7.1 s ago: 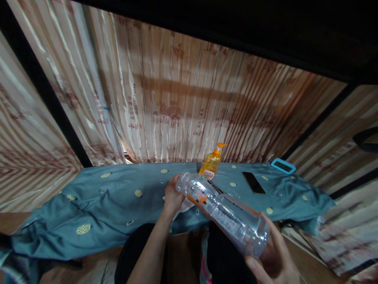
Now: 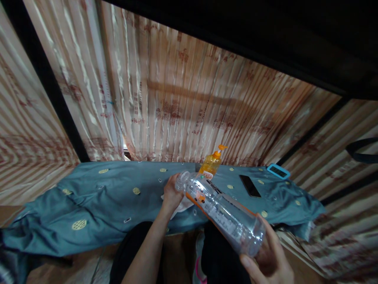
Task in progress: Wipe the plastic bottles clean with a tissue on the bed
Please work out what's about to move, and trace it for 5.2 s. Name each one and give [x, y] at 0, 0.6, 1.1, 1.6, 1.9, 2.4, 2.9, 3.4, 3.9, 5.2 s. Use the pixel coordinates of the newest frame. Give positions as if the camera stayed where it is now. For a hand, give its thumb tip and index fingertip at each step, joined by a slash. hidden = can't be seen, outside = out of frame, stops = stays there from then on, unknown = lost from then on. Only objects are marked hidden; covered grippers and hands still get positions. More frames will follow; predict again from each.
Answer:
right hand: [243, 245]/[261, 216] [243, 245]/[260, 217] [242, 248]/[260, 216] [243, 247]/[260, 216] [241, 246]/[259, 217] [242, 246]/[260, 217] [241, 248]/[260, 218] [241, 247]/[258, 218] [241, 247]/[259, 218] [240, 254]/[261, 218]

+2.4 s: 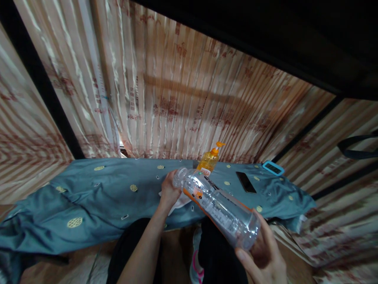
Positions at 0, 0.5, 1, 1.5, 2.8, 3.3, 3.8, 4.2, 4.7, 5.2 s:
right hand: [238, 240]/[255, 212] [237, 241]/[255, 212] [237, 240]/[253, 213] [237, 241]/[254, 212] [236, 247]/[257, 213] [237, 246]/[257, 212] [236, 246]/[257, 212] [237, 247]/[258, 211] [237, 247]/[258, 213] [237, 241]/[258, 212]

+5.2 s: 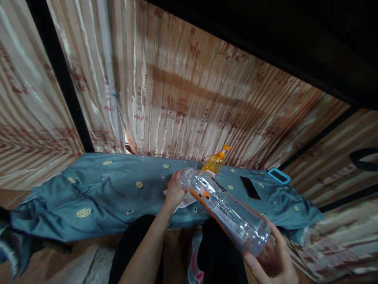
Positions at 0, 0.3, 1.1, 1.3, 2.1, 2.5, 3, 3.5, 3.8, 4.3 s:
right hand: [244, 245]/[266, 218] [246, 244]/[267, 219] [246, 245]/[267, 219] [246, 244]/[266, 219] [245, 247]/[266, 221] [244, 251]/[266, 222] [243, 255]/[265, 223] stops

